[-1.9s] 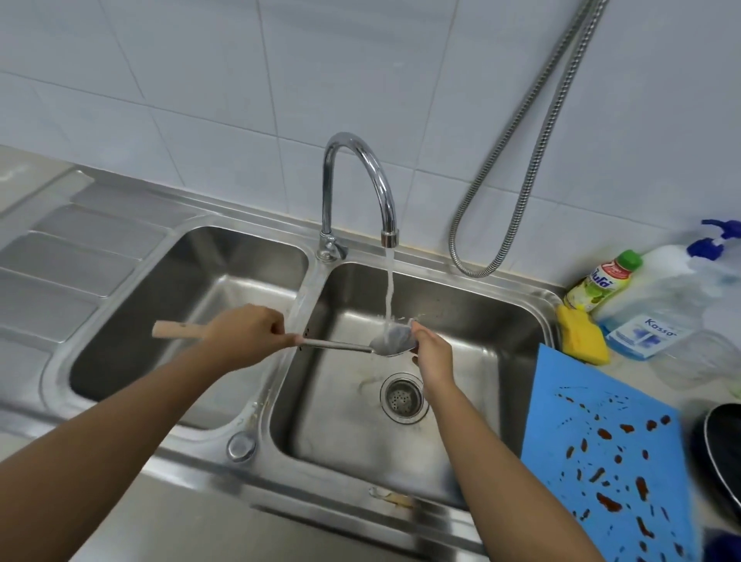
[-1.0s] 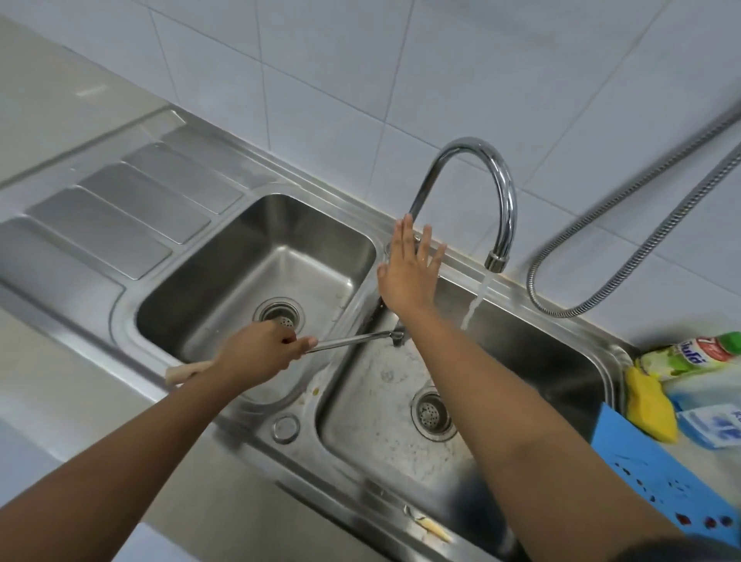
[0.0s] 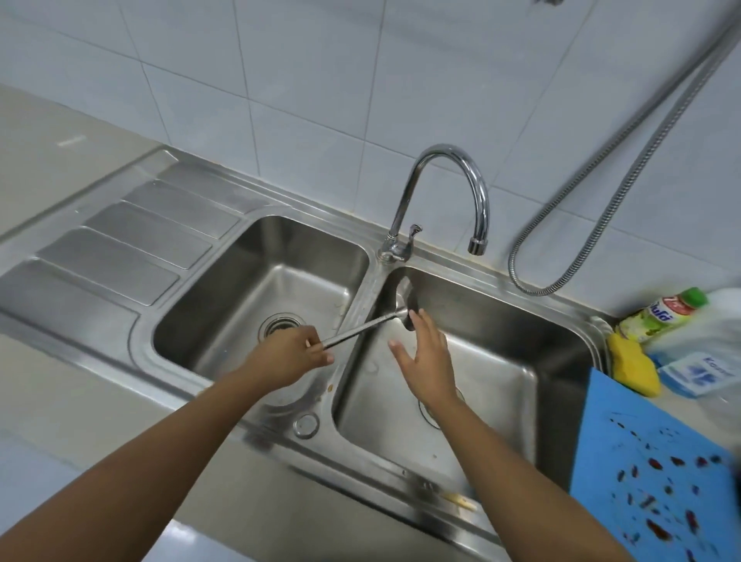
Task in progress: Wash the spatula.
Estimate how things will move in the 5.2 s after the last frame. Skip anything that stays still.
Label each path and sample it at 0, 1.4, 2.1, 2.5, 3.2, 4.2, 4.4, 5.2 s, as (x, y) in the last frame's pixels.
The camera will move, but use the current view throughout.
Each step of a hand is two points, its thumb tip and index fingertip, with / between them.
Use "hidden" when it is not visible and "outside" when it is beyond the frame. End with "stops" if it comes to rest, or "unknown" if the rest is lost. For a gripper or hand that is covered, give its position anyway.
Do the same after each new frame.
metal spatula with wooden handle: (331, 342) (486, 406) (696, 550) (711, 559) (713, 561) (674, 512) (683, 504) (680, 516)
dark blue cloth: outside outside outside outside (695, 462) (654, 421) (652, 423) (661, 419)
left hand: (334, 355)/(312, 357) (485, 415)/(455, 418) (689, 555)/(657, 554) (702, 561)/(665, 558) (707, 557)/(650, 555) (673, 505)/(616, 509) (683, 500)/(627, 501) (683, 513)/(622, 511)
right hand: (395, 339)/(411, 313) (597, 420)/(593, 401) outside outside outside outside outside outside

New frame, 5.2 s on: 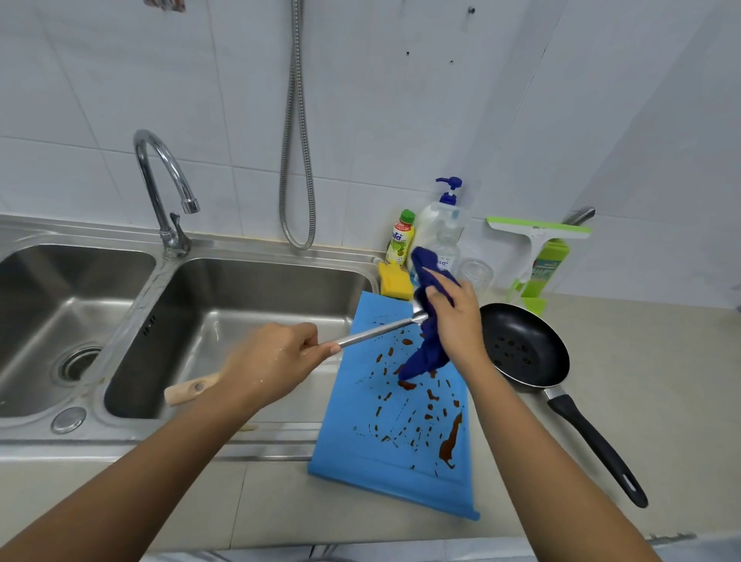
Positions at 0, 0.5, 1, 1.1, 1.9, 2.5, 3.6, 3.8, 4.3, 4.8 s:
metal spatula with wooden handle: (339, 343) (331, 333) (336, 331) (337, 329) (341, 318) (325, 332) (333, 350) (325, 350) (327, 344) (327, 337)
dark blue cloth: (430, 315) (422, 309) (447, 302) (459, 300) (368, 307) (408, 302) (395, 306) (417, 300) (429, 296) (451, 304)
left hand: (337, 338)/(304, 356) (324, 331)/(296, 350) (329, 335)/(308, 343) (331, 336)/(321, 333) (339, 316)/(319, 330) (321, 336)/(304, 335) (328, 351)/(318, 376) (316, 347)/(307, 374) (316, 343)/(295, 372) (312, 337)/(293, 367)
right hand: (428, 289)/(420, 273) (430, 309)/(421, 291) (452, 269)/(445, 265) (471, 264)/(461, 269) (372, 321)/(369, 291) (412, 286)/(410, 264) (405, 325)/(393, 293) (427, 315)/(423, 280) (429, 318)/(440, 277) (457, 297)/(459, 269)

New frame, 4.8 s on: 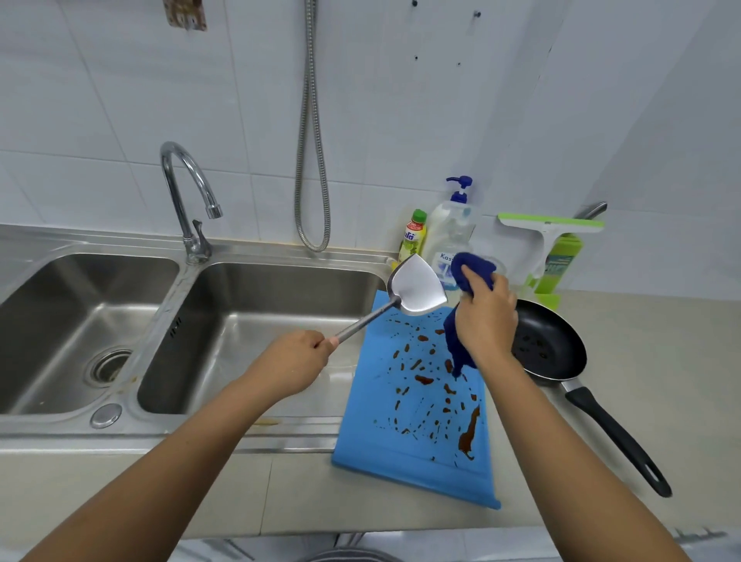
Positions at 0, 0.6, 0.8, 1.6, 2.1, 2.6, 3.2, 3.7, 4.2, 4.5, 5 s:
metal spatula with wooden handle: (346, 333) (364, 341) (355, 335) (355, 332) (352, 345) (372, 347) (443, 383) (422, 389) (432, 401) (484, 423) outside
dark blue cloth: (467, 295) (413, 293) (368, 329) (403, 285) (412, 308) (434, 329) (519, 352) (542, 426) (558, 446) (556, 452) (556, 452)
left hand: (332, 333)/(315, 362) (353, 337)/(337, 365) (348, 329)/(342, 360) (333, 338)/(341, 363) (333, 344)/(339, 372) (362, 338)/(356, 374) (429, 375)/(414, 400) (406, 380)/(391, 407) (416, 392)/(399, 417) (469, 414)/(443, 428) outside
right hand: (471, 291)/(472, 264) (423, 308)/(410, 277) (384, 331)/(364, 299) (419, 314)/(406, 267) (427, 348)/(412, 295) (443, 357)/(438, 305) (531, 381)/(533, 336) (549, 450)/(564, 414) (532, 471)/(553, 445) (651, 519)/(661, 499) outside

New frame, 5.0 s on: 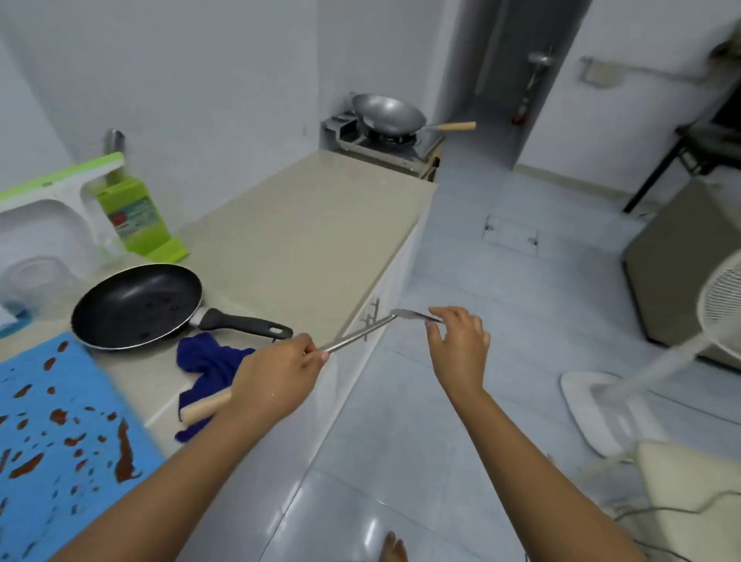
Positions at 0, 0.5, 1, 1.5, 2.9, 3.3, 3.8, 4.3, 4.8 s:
metal spatula with wooden handle: (331, 346) (427, 300) (427, 224) (432, 182) (407, 125) (410, 127) (415, 126) stops
left hand: (323, 344)/(308, 359) (428, 292)/(416, 302) (429, 215)/(420, 222) (433, 175)/(426, 182) (411, 118)/(409, 126) (415, 120)/(414, 128) (415, 122)/(413, 129) (416, 126)/(414, 129) (420, 123)/(417, 125)
right hand: (431, 324)/(431, 311) (505, 299)/(504, 294) (492, 229)/(491, 226) (484, 188)/(484, 186) (430, 116)/(428, 115) (421, 115)/(418, 115) (431, 124)/(425, 124) stops

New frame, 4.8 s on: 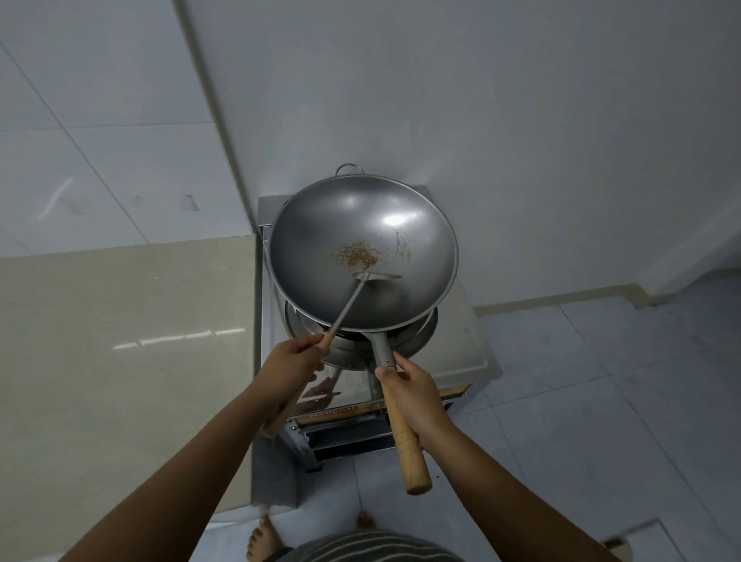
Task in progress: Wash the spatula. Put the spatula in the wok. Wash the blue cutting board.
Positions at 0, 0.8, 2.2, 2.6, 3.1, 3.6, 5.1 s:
metal spatula with wooden handle: (328, 337) (341, 336) (338, 327) (338, 327) hidden hidden hidden
left hand: (321, 340)/(330, 335) (335, 344)/(340, 328) (195, 379)/(169, 353) outside outside outside outside
right hand: (379, 365)/(391, 347) (389, 365)/(399, 348) (253, 348)/(268, 307) outside outside outside outside

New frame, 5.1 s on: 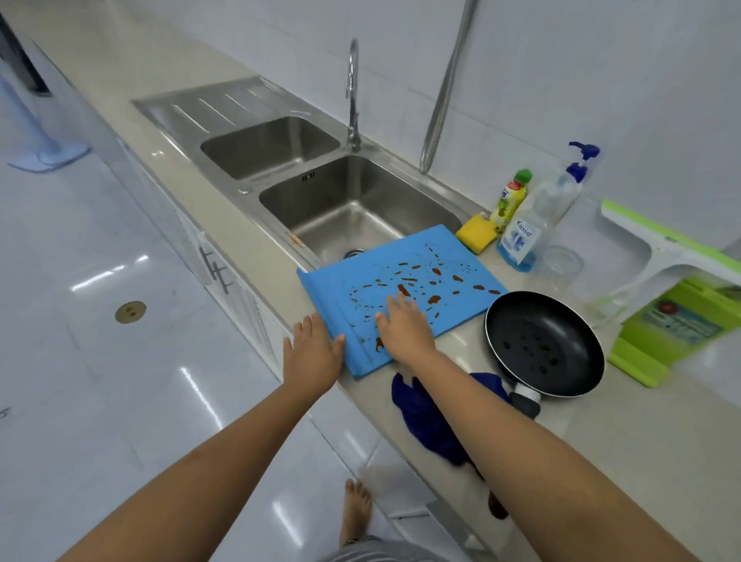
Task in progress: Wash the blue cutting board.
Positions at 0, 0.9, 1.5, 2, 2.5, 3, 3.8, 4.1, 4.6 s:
blue cutting board: (399, 292) (374, 288) (323, 255) (303, 208) (320, 180) (326, 178) (328, 170) (327, 171) (323, 175)
left hand: (340, 332)/(315, 312) (290, 295)/(283, 274) (244, 236)/(257, 230) (236, 182)/(251, 175) (265, 158)/(277, 153) (276, 156)/(284, 148) (278, 151)/(280, 142) stops
right hand: (380, 311)/(391, 294) (437, 275)/(463, 271) (388, 264)/(417, 267) (356, 221)/(377, 230) (371, 193)/(393, 199) (371, 190)/(397, 196) (341, 125)/(359, 108) (335, 130)/(352, 111) (332, 131)/(350, 110)

